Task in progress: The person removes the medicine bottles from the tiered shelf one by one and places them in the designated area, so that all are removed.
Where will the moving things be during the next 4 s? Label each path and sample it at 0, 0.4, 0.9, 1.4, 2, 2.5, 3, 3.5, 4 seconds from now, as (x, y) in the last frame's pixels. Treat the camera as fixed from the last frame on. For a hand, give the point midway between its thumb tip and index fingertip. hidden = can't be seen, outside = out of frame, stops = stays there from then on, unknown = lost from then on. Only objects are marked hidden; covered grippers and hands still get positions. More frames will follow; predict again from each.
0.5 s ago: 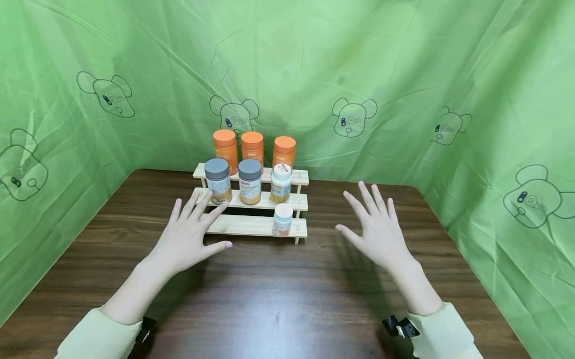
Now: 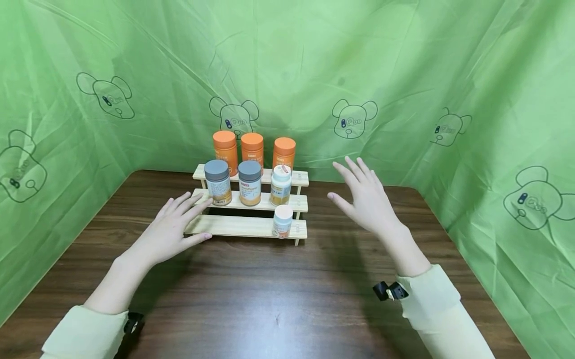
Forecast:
small orange medicine bottle: (284, 154) (284, 154) (284, 154) (284, 154) (283, 154) (284, 153) (295, 155) (315, 157) (330, 162)
left hand: (207, 219) (195, 219) (185, 224) (187, 228) stops
right hand: (330, 179) (320, 156) (301, 142) (290, 142) (282, 144) (283, 143) (297, 139) (317, 139) (334, 146)

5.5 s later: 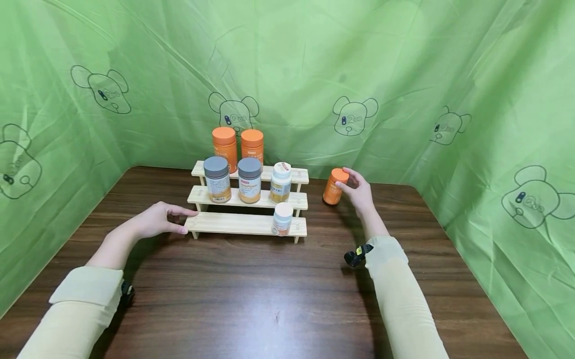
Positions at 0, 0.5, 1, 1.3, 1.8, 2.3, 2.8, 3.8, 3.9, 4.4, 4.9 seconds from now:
right hand: (340, 174) (338, 176) (339, 172) (342, 166) (339, 153) (329, 141) (309, 129) (268, 130) (264, 133) (254, 137) (249, 135)

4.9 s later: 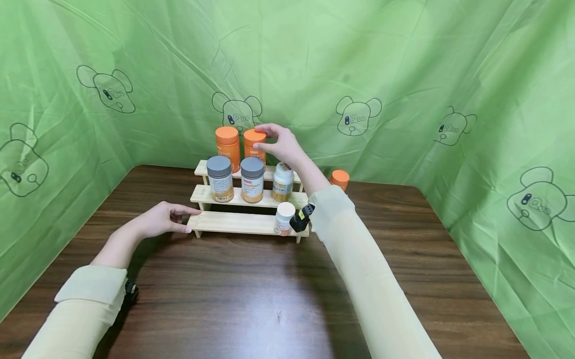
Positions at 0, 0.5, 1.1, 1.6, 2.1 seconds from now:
medium orange medicine bottle: (255, 147) (257, 147) (268, 139) (287, 129) (309, 124)
right hand: (251, 135) (253, 132) (266, 120) (288, 109) (312, 106)

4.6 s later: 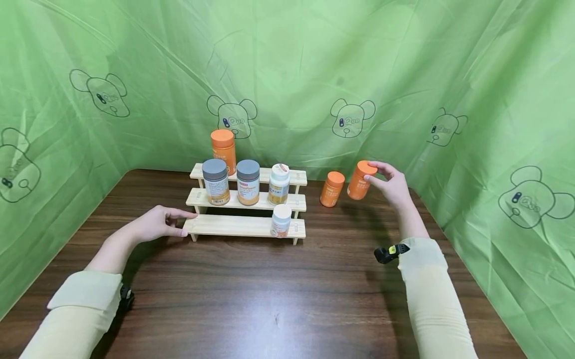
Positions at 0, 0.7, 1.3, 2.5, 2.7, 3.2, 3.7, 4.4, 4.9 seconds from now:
medium orange medicine bottle: (361, 181) (357, 192) (354, 193) stops
right hand: (368, 169) (362, 182) (359, 183) (358, 161) (356, 155) (347, 139) (330, 120) (290, 108) (260, 111)

